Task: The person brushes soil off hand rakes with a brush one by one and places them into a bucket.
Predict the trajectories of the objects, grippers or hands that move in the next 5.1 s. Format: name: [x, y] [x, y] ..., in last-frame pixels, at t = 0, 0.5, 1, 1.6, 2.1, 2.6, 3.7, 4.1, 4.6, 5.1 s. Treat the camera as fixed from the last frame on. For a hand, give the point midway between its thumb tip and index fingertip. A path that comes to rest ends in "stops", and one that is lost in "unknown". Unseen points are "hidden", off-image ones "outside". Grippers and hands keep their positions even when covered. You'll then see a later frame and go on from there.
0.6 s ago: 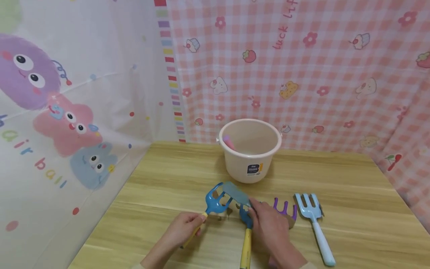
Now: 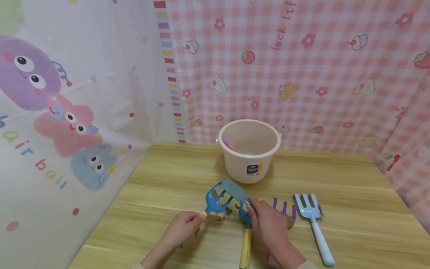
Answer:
blue hand rake with yellow handle: [206, 213] [203, 207] [202, 207] [200, 203] [201, 162] [227, 132] [234, 149] stops
blue hand rake with yellow handle: [248, 230] [248, 230] [248, 230] [248, 230] [248, 230] [248, 230] [248, 230] [247, 231] [231, 219] [217, 211]
gray-blue scrub brush: [243, 197] [235, 208] [245, 199] [253, 197] [253, 202] [263, 199] [276, 197] [270, 193] [269, 197] [255, 201]
left hand: [205, 217] [202, 212] [200, 210] [200, 205] [198, 170] [221, 140] unknown
right hand: [244, 199] [238, 208] [245, 201] [254, 199] [257, 204] [265, 201] [277, 199] [272, 196] [270, 199] [256, 203]

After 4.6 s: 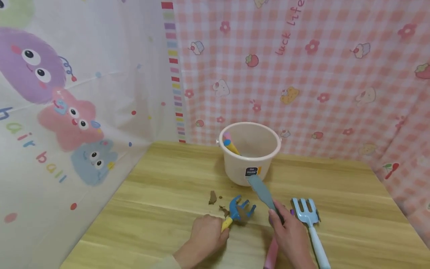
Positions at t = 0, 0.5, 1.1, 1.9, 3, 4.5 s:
blue hand rake with yellow handle: [229, 220] [215, 211] [217, 214] [215, 216] [216, 216] [219, 216]
gray-blue scrub brush: [267, 200] [254, 203] [245, 211] [252, 205] [255, 207] [258, 207]
left hand: [221, 227] [208, 216] [210, 218] [207, 221] [209, 221] [212, 220]
right hand: [269, 202] [255, 205] [246, 210] [250, 207] [256, 206] [259, 208]

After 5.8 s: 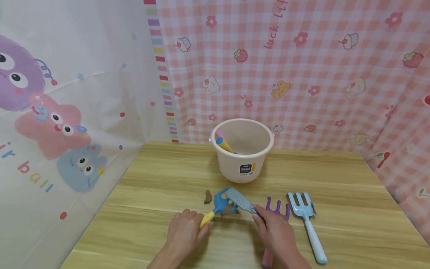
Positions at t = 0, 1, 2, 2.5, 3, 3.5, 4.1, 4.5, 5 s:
gray-blue scrub brush: [249, 207] [247, 212] [255, 208] [242, 215] [245, 214] [247, 214] [250, 212] [254, 210] [256, 207]
right hand: [249, 207] [248, 212] [254, 209] [244, 214] [247, 214] [249, 213] [252, 213] [255, 210] [258, 207]

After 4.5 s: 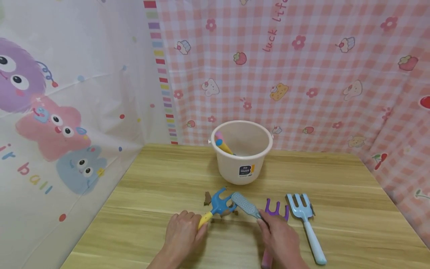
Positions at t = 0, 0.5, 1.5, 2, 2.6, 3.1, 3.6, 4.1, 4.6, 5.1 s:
gray-blue scrub brush: [254, 211] [256, 208] [248, 211] [242, 213] [245, 212] [247, 211] [246, 210] [245, 210] [240, 214] [247, 210]
right hand: [255, 211] [257, 208] [249, 212] [244, 214] [248, 212] [249, 211] [248, 210] [247, 210] [244, 212] [248, 210]

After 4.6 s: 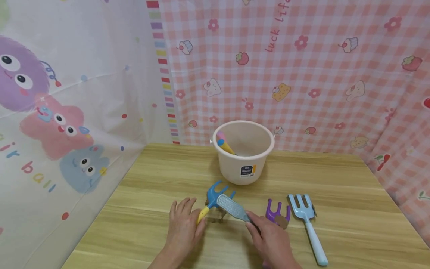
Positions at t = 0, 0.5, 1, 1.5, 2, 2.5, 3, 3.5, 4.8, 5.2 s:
gray-blue scrub brush: [241, 214] [248, 210] [250, 209] [242, 214] [244, 213] [248, 209] [242, 213] [246, 211] [250, 206] [241, 212]

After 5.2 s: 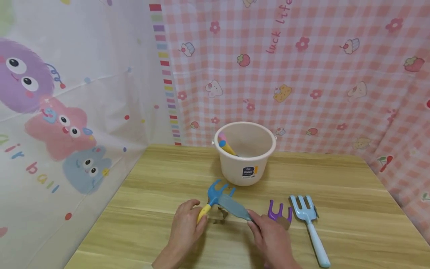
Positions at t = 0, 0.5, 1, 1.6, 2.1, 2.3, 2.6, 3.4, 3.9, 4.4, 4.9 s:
gray-blue scrub brush: [243, 213] [247, 212] [250, 210] [253, 209] [258, 207] [249, 209] [247, 214] [248, 215] [244, 216] [251, 214] [245, 215]
right hand: [244, 212] [248, 212] [252, 210] [254, 209] [257, 208] [251, 210] [248, 213] [250, 214] [245, 215] [252, 213] [248, 215]

